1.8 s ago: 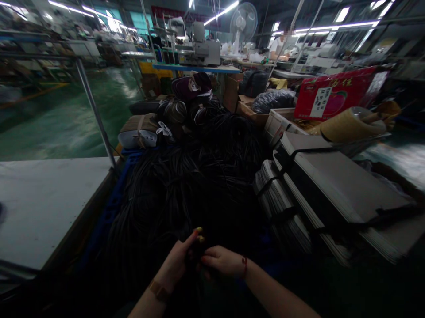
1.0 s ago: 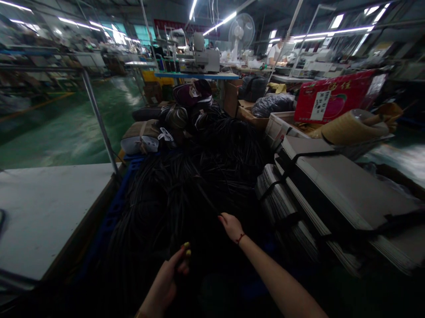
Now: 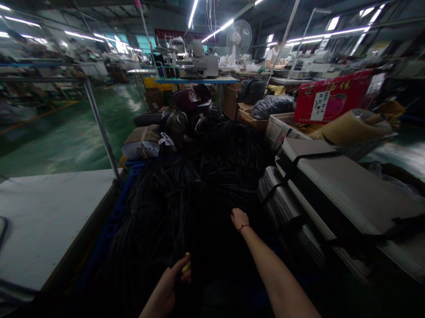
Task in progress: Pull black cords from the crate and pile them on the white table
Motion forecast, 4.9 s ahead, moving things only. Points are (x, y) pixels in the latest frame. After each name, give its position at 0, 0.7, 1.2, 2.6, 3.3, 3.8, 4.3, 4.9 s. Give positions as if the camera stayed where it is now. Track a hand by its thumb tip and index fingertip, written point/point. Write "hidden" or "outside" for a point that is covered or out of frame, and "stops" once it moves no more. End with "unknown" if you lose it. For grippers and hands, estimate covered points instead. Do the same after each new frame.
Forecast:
bunch of black cords: (179, 262) (184, 263) (194, 263) (190, 256) (189, 257) (199, 259) (191, 261) (194, 261)
left hand: (191, 257)/(189, 262) (193, 255)/(191, 265) (201, 253)/(201, 248) (196, 248)/(197, 248) (196, 249)/(196, 251) (201, 249)/(204, 245) (197, 251)/(198, 253) (200, 251)/(199, 255)
right hand: (233, 215)/(233, 214) (234, 215)/(234, 211) (221, 241)/(222, 240) (215, 233)/(211, 239) (232, 211)/(233, 211) (215, 239)/(216, 246) (235, 214)/(234, 213) (235, 212)/(234, 210)

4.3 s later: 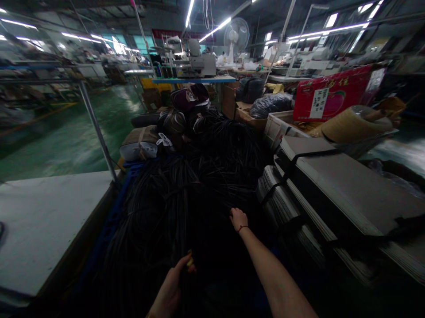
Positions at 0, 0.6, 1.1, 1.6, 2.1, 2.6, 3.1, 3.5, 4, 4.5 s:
right hand: (231, 215)/(231, 214) (232, 213)/(231, 211) (229, 215)/(230, 214) (221, 230)/(218, 227) (233, 215)/(232, 215) (215, 241)/(216, 246) (227, 218)/(226, 216) (226, 217)/(226, 213) (222, 220)/(222, 222) (217, 229)/(218, 224)

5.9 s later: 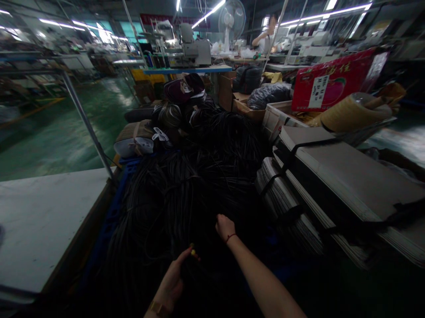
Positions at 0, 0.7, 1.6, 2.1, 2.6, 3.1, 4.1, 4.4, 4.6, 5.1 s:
right hand: (219, 223)/(218, 221) (206, 245)/(204, 249) (216, 219)/(216, 221) (200, 260)/(203, 263) (221, 228)/(218, 227) (218, 225)/(217, 228) (217, 225)/(215, 222) (216, 222)/(216, 217) (214, 219)/(214, 221) (207, 258)/(201, 250)

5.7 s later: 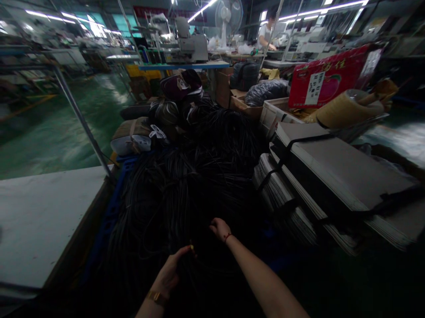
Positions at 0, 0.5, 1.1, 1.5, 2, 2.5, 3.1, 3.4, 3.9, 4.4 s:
right hand: (211, 227)/(211, 225) (212, 230)/(213, 226) (204, 258)/(201, 256) (207, 244)/(208, 246) (216, 226)/(215, 229) (208, 256)/(207, 256) (212, 228)/(211, 224) (210, 226)/(210, 226) (204, 240)/(205, 243) (206, 241)/(207, 242)

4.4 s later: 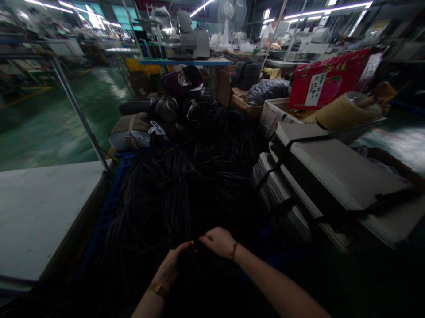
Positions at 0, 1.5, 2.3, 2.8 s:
bunch of black cords: (186, 254) (186, 255) (171, 263) (42, 270)
left hand: (190, 244)/(192, 244) (192, 244)/(193, 244) (177, 246)/(181, 247) (80, 222)/(93, 227)
right hand: (204, 236)/(206, 237) (219, 209)/(217, 214) (172, 284)/(177, 253) outside/(79, 243)

